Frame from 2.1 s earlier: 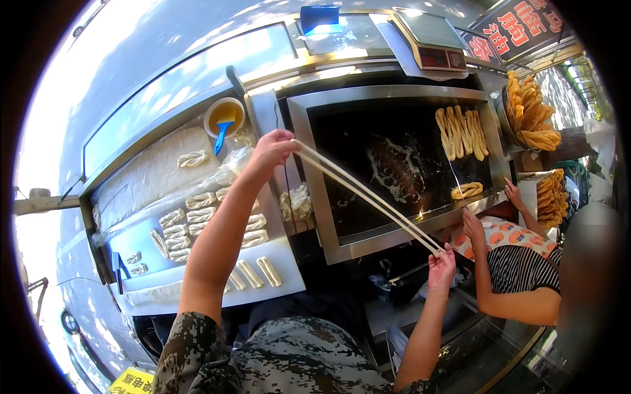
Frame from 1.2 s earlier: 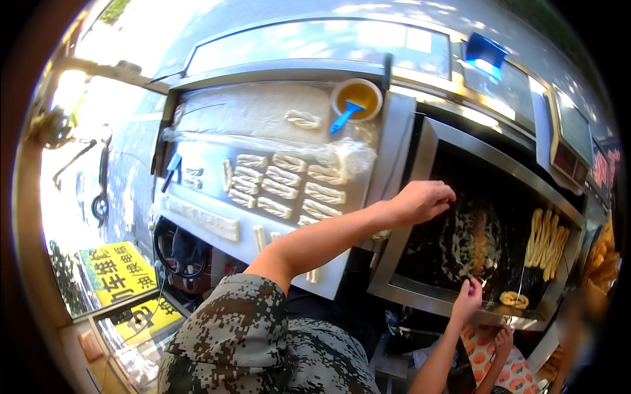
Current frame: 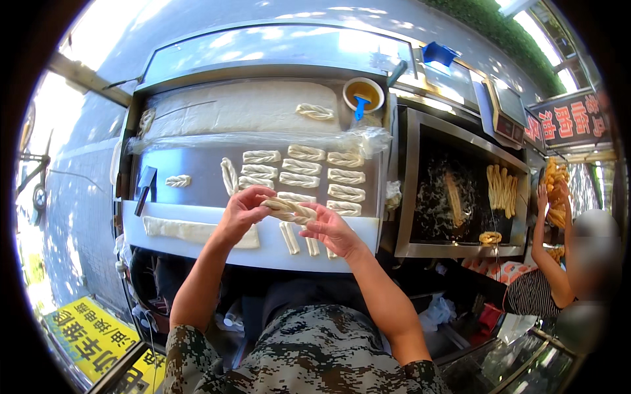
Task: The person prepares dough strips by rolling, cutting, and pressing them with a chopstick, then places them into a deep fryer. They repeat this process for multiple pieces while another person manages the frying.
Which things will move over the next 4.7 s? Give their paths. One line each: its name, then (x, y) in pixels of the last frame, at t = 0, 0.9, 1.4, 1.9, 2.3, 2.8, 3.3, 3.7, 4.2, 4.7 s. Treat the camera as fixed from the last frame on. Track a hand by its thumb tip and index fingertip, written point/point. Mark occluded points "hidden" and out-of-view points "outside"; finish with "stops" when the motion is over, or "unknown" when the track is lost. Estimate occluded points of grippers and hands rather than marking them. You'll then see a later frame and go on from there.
twisted dough stick: (290, 210) (437, 221) (436, 198) (447, 191) stops
twisted dough stick: (178, 181) (178, 181) (178, 181) (178, 181) (181, 181) (182, 181) (343, 202) (405, 229) (419, 229) (437, 203)
left hand: (268, 210)/(273, 195) (399, 155)/(397, 149) (426, 154)/(425, 152) (442, 171)/(440, 170) (188, 179)/(176, 178) (182, 177)/(177, 178) (320, 208)/(324, 189) (392, 232)/(394, 221) (384, 169)/(381, 163) (428, 152)/(428, 149)
right hand: (308, 225)/(300, 207) (466, 284)/(469, 280) (449, 231)/(452, 228) (450, 224)/(452, 222) (412, 260)/(412, 261) (360, 231)/(362, 229) (351, 214)/(345, 201) (416, 233)/(419, 225) (454, 286)/(458, 281) (446, 243)/(451, 240)

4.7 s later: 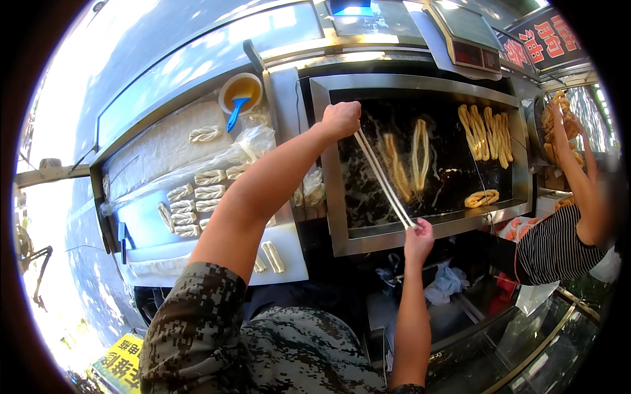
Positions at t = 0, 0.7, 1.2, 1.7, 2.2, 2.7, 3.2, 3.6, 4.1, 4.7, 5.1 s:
twisted dough stick: (384, 180) (374, 163) stops
twisted dough stick: (205, 134) (205, 134) (213, 133) (254, 228) (306, 243) (374, 205) (352, 187) (356, 183) stops
short dough piece: (273, 257) (273, 257) (273, 257) (273, 257) (273, 257) (273, 257) (273, 257) (273, 257) (273, 257) (271, 278) (252, 267)
left hand: (355, 120)/(355, 116) (313, 132)/(311, 127) (204, 132)/(201, 135) (239, 220)/(242, 204) (245, 219)/(246, 210) (299, 130)/(303, 125) (345, 133)/(347, 131) (350, 139)/(351, 135) (258, 246)/(254, 235) (269, 274)/(275, 262) (249, 269)/(256, 257)
right hand: (411, 226)/(418, 220) (397, 229)/(401, 225) (330, 240)/(332, 237) (279, 238)/(275, 225) (382, 265)/(390, 258) (453, 277)/(463, 268) (375, 222)/(378, 219) (362, 216)/(371, 209) (310, 271)/(314, 266) (271, 287)/(276, 270) (260, 265)/(260, 258)

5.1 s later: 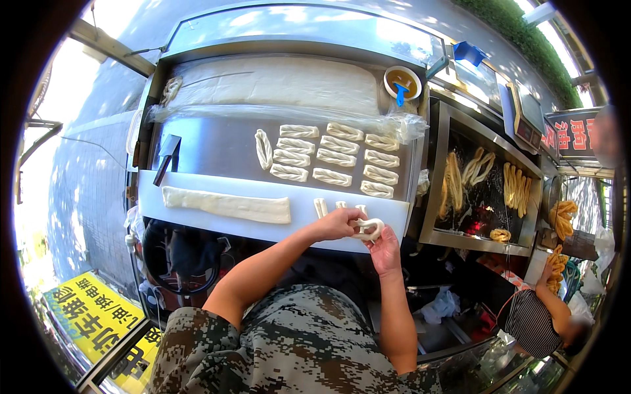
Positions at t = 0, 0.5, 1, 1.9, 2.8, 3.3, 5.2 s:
short dough piece: (368, 229) (379, 227) (333, 211) (241, 168) stops
short dough piece: (361, 210) (361, 210) (361, 210) (364, 223) (336, 216) (310, 191) (232, 150)
left hand: (357, 230)/(365, 222) (382, 242)/(386, 220) (327, 212)/(327, 195) (363, 213)/(359, 206) (327, 216)/(335, 207) (312, 205)/(307, 185) (336, 221)/(345, 210)
right hand: (384, 227)/(378, 222) (396, 222)/(381, 217) (342, 217)/(342, 211) (374, 240)/(378, 239) (349, 218)/(347, 212) (341, 186)/(318, 186) (356, 216)/(352, 213)

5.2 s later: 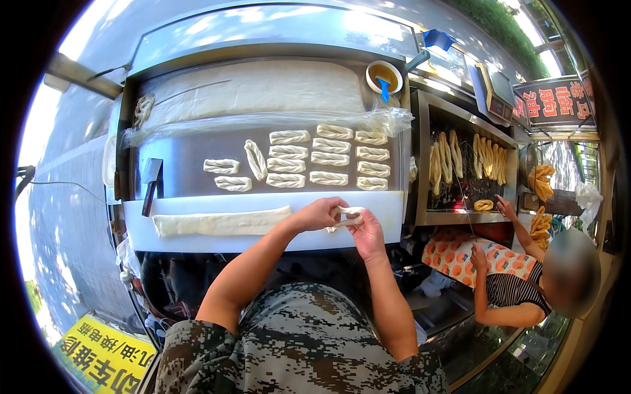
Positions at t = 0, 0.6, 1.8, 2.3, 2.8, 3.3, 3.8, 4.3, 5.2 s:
short dough piece: (346, 216) (309, 199) (218, 147) stops
short dough piece: (331, 229) hidden (326, 226) (317, 216) (303, 213) (230, 205) (194, 187) stops
long flat dough strip: (223, 223) (223, 223) (223, 223) (223, 223) (223, 223) (223, 223) (227, 224) (229, 223) (294, 221)
left hand: (339, 221)/(345, 208) (306, 203)/(298, 190) (330, 219)/(327, 215) (315, 222)/(322, 208) (311, 211)/(307, 187) (220, 202)/(220, 195) (154, 222)/(151, 223) (168, 217)/(158, 218) (209, 220)/(204, 214)
right hand: (358, 213)/(353, 211) (332, 187)/(311, 193) (337, 230)/(342, 222) (334, 211)/(331, 208) (324, 200)/(316, 201) (250, 202)/(250, 197) (292, 201)/(297, 202) (287, 204)/(298, 214) (385, 200)/(387, 204)

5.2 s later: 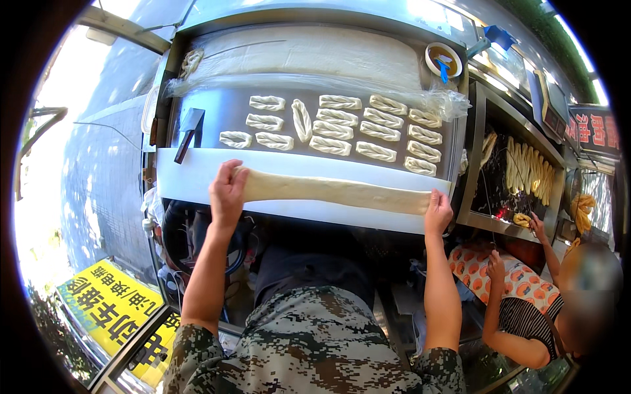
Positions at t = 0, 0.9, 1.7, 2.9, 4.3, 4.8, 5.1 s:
long flat dough strip: (335, 191) (339, 187) (335, 187) (325, 184) (324, 184) (326, 183) (331, 185)
left hand: (244, 170)/(241, 163) (267, 163)/(263, 161) (253, 159)/(249, 157) (243, 159)/(239, 157) (225, 173)/(216, 154) (228, 169)/(216, 153) (232, 164)/(219, 152)
right hand: (433, 189)/(434, 194) (366, 202)/(401, 178) (265, 201)/(291, 164) (244, 194)/(256, 160) (238, 198)/(249, 160) (374, 206)/(406, 183) (406, 201)/(435, 182)

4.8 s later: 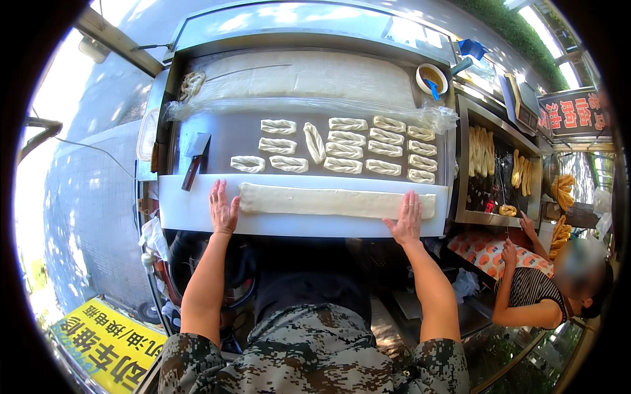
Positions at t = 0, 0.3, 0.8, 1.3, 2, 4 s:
clump of dough scraps: (191, 85) (191, 85) (191, 85) (191, 85) (201, 82) (181, 151)
left hand: (238, 196)/(223, 180) (240, 191)/(223, 180) (243, 191)/(222, 181) (213, 108)/(197, 99) (203, 87)/(202, 78) (230, 155)/(225, 145)
right hand: (382, 218)/(409, 192) (410, 209)/(433, 188) (406, 217)/(430, 196) (423, 232)/(426, 227) (402, 254)/(402, 253) (457, 100)/(448, 101)

